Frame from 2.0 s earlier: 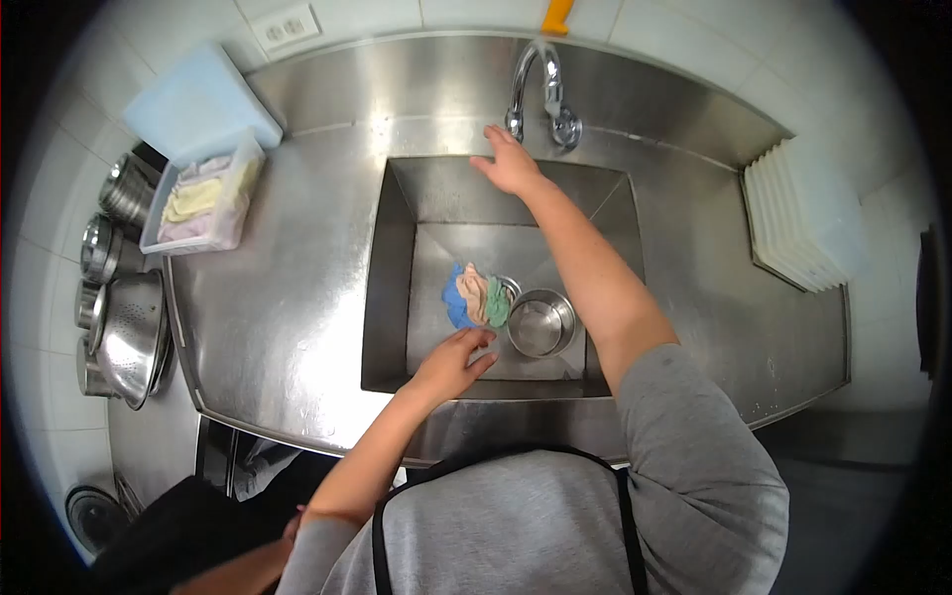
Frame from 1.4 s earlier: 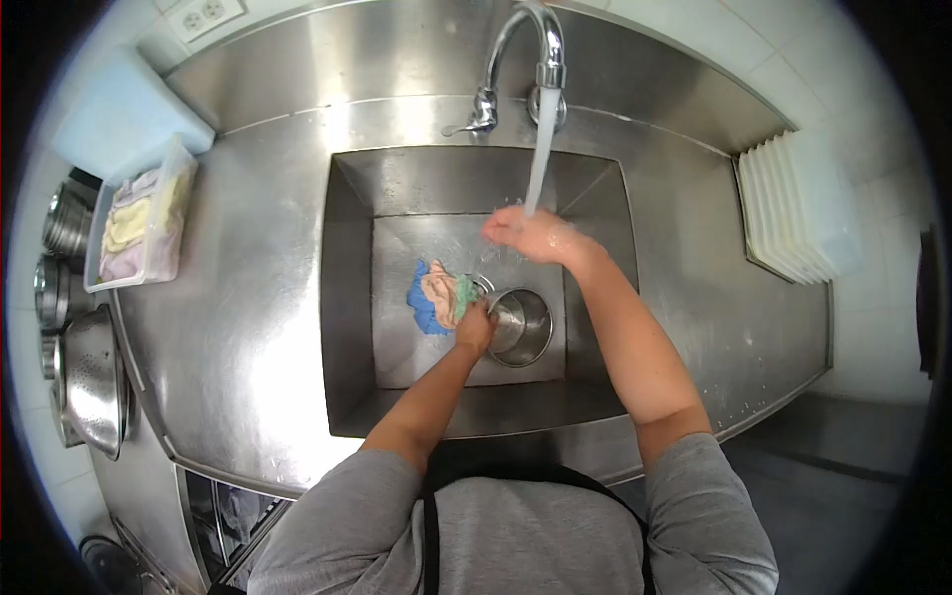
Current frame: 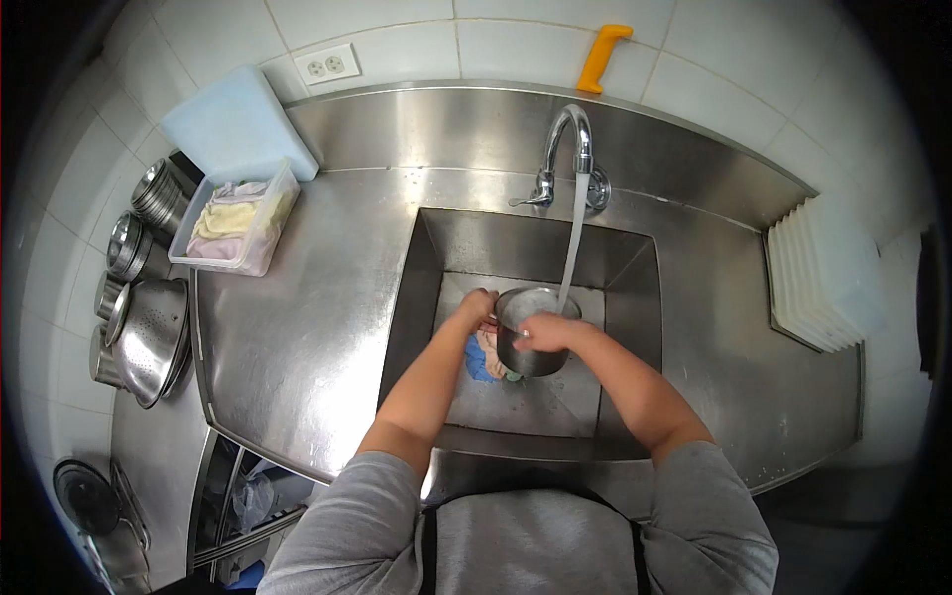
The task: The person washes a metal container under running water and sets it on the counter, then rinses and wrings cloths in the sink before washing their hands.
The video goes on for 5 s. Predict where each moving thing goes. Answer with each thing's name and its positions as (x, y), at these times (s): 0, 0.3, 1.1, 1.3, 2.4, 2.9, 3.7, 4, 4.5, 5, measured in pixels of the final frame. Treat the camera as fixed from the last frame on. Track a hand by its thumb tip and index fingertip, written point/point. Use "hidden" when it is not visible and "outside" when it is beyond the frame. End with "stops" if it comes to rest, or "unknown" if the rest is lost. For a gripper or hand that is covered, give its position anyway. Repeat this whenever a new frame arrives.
small steel pot: (533, 330) (501, 338) (552, 338) (576, 340) (567, 308) (576, 320) (556, 317) (551, 321) (518, 347) (516, 273)
left hand: (499, 293)/(493, 302) (503, 266)/(485, 269) (480, 320)/(463, 313) (478, 324)/(464, 316) (535, 309)/(507, 307) (543, 321)/(525, 315) (536, 330)/(497, 315) (496, 335)/(465, 309) (508, 381)/(480, 322) (426, 311)/(444, 310)
right hand: (514, 347)/(526, 333) (516, 289)/(515, 302) (535, 360)/(536, 352) (576, 309)/(579, 307) (558, 290)/(558, 290) (546, 359)/(542, 343) (550, 347)/(556, 337) (547, 352)/(553, 339) (565, 316)/(544, 320) (570, 282)/(540, 271)

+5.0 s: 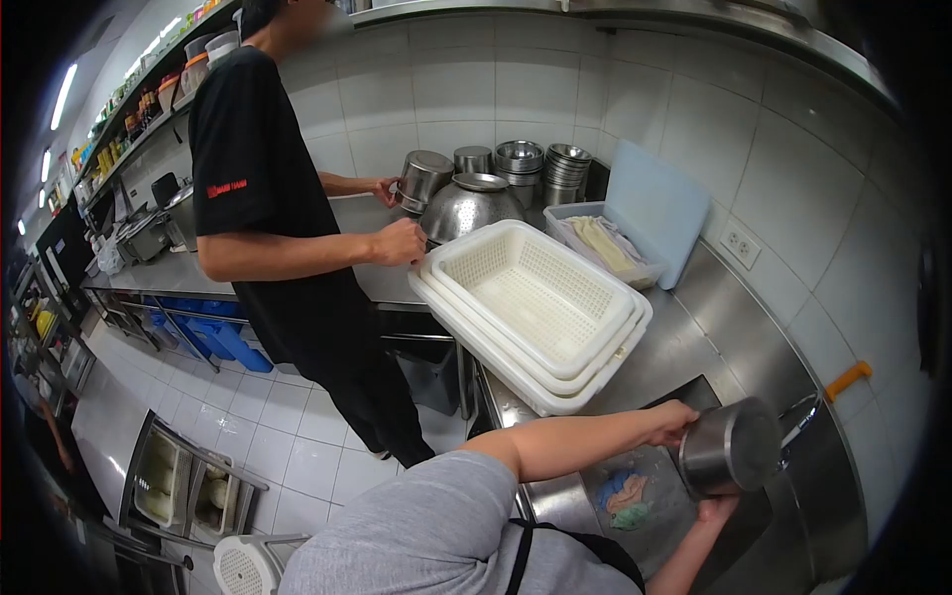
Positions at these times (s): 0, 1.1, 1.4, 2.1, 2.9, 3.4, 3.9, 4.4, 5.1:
small steel pot: (729, 448) (471, 119) (463, 134) (471, 142) (481, 153) stops
green cloth: (632, 515) (632, 515) (632, 515) (632, 515) (632, 515) (632, 515) (632, 511) (665, 512) (649, 507)
left hand: (698, 415)/(701, 424) (447, 130)/(451, 127) (443, 149)/(445, 144) (464, 159)/(466, 156) (476, 118)/(477, 116) (504, 158)/(512, 120) (501, 360)/(534, 341) (661, 496)/(678, 482) (665, 488)/(650, 490)
right hand: (745, 475)/(736, 459) (653, 350)/(644, 352) (593, 330)/(611, 318) (606, 325)/(624, 319) (692, 424)/(686, 424) (709, 479)/(705, 476) (626, 508)/(628, 508) (675, 500)/(678, 499) (661, 506)/(660, 506)

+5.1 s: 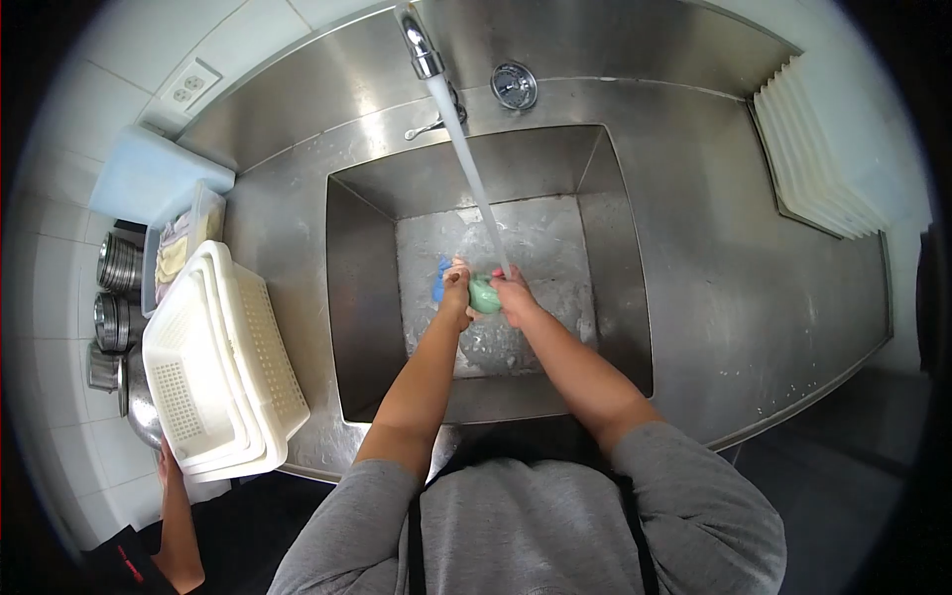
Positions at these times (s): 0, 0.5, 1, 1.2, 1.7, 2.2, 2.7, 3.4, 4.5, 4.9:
green cloth: (483, 295) (482, 289) (485, 248) (487, 241) (495, 256) (493, 249) (504, 268) (480, 221) (482, 246) (484, 235)
left hand: (466, 268)/(465, 278) (401, 125)/(415, 126) (460, 205)/(468, 212) (469, 203)/(484, 205) (512, 211)/(508, 216) (483, 222)/(483, 221) (440, 177)/(425, 162) (451, 204)/(485, 214) (476, 206)/(490, 211) (484, 233)/(478, 230)
right hand: (490, 278)/(492, 273) (485, 260)/(491, 263) (492, 224)/(490, 224) (488, 222)/(495, 211) (482, 257)/(479, 245) (486, 254)/(498, 236) (499, 244)/(503, 239) (490, 191)/(488, 189) (466, 195)/(487, 197) (499, 223)/(501, 213)

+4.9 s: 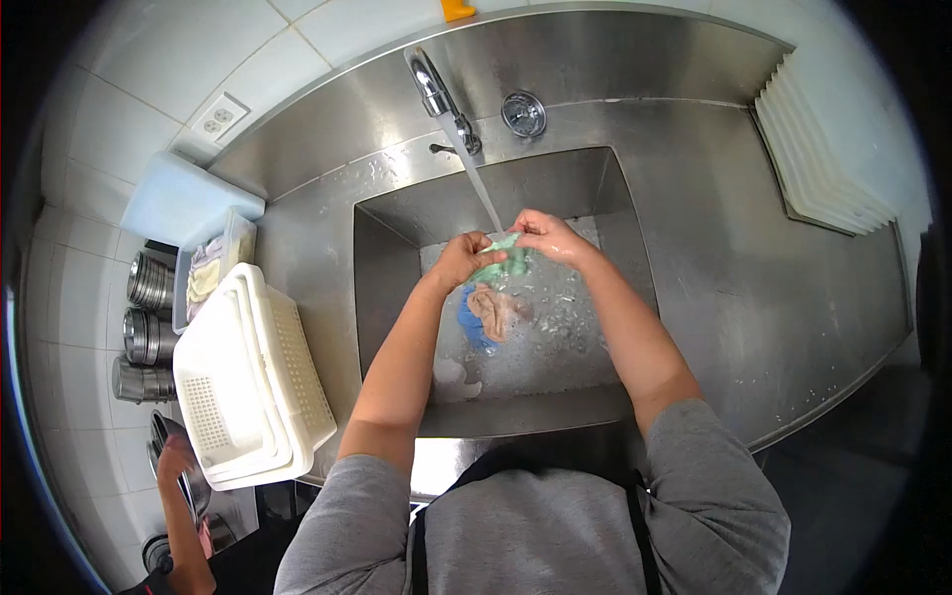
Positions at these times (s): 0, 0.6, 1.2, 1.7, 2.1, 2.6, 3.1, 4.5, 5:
green cloth: (501, 257) (495, 254) (516, 275) (495, 255) (490, 244) (510, 218) (510, 246) (510, 230) (512, 241)
left hand: (501, 256)/(496, 253) (473, 208)/(485, 209) (491, 244)/(499, 239) (460, 242)/(475, 237) (485, 217)/(488, 213) (509, 202)/(510, 202) (516, 222)/(512, 213) (518, 220)/(517, 202) (508, 203)/(495, 211)
right hand: (515, 246)/(516, 236) (515, 268)/(514, 257) (495, 234)/(498, 223) (517, 221)/(498, 230) (495, 230)/(499, 215) (482, 253)/(486, 238) (508, 239)/(511, 218) (490, 251)/(481, 242) (482, 269)/(493, 256)

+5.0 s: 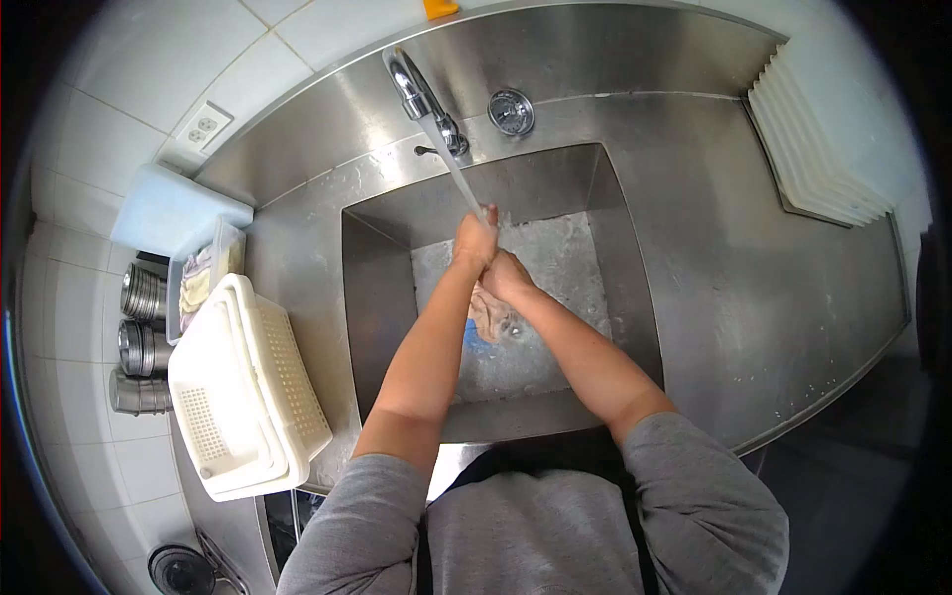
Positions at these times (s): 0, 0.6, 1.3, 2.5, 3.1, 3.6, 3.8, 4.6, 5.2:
green cloth: (502, 243) (505, 254) (511, 261) (483, 256) (497, 244) (499, 241) (505, 233) (579, 190) (551, 284)
left hand: (497, 204)/(484, 212) (496, 272)/(485, 269) (494, 269)/(483, 264) (464, 227)/(475, 224) (507, 213)/(513, 214) (490, 213)/(498, 208) (507, 226)/(514, 228) (504, 210)/(509, 207) (552, 270)/(558, 269)
right hand: (473, 272)/(484, 258) (521, 229)/(522, 234) (523, 239)/(521, 234) (470, 240)/(481, 216) (473, 265)/(471, 255) (478, 261)/(479, 239) (478, 265)/(478, 253) (573, 202)/(582, 188) (529, 315)/(528, 302)

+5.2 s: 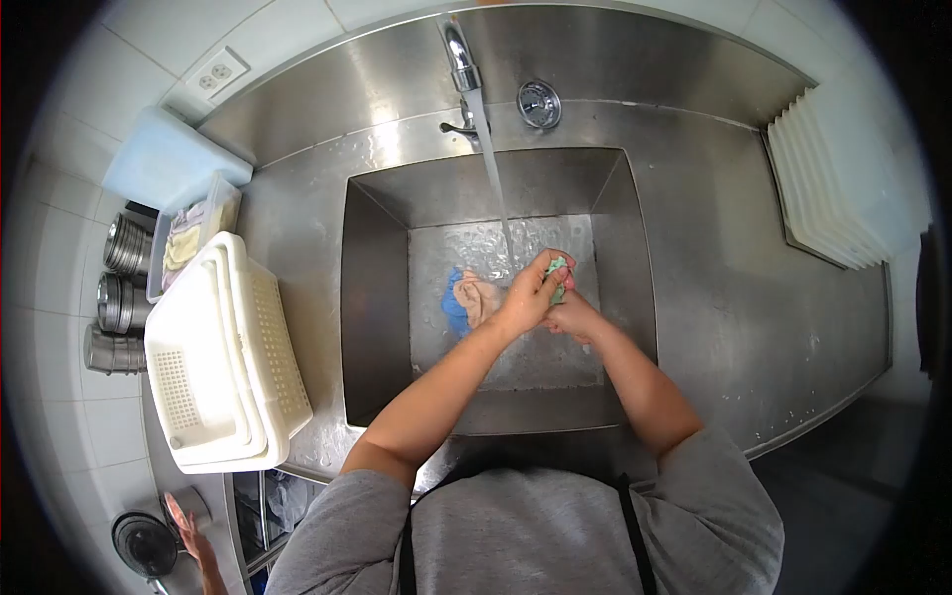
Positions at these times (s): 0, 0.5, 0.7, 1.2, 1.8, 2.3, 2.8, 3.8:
green cloth: (556, 281) (602, 161) (615, 120) (625, 118) stops
peach cloth: (478, 296) (478, 296) (478, 296) (474, 295) (472, 293) (492, 241) (491, 264) (509, 263)
left hand: (566, 268)/(571, 267) (604, 171)/(597, 178) (601, 228)/(584, 171) (461, 313)/(452, 303) (470, 313)/(462, 302) (496, 262)/(497, 246) (451, 229)/(461, 224) (498, 236)/(501, 238)
right hand: (533, 310)/(531, 297) (575, 204)/(581, 206) (618, 134)/(632, 114) (484, 303)/(485, 298) (481, 308)/(486, 304) (487, 250)/(487, 236) (516, 249)/(508, 241) (497, 233)/(503, 239)

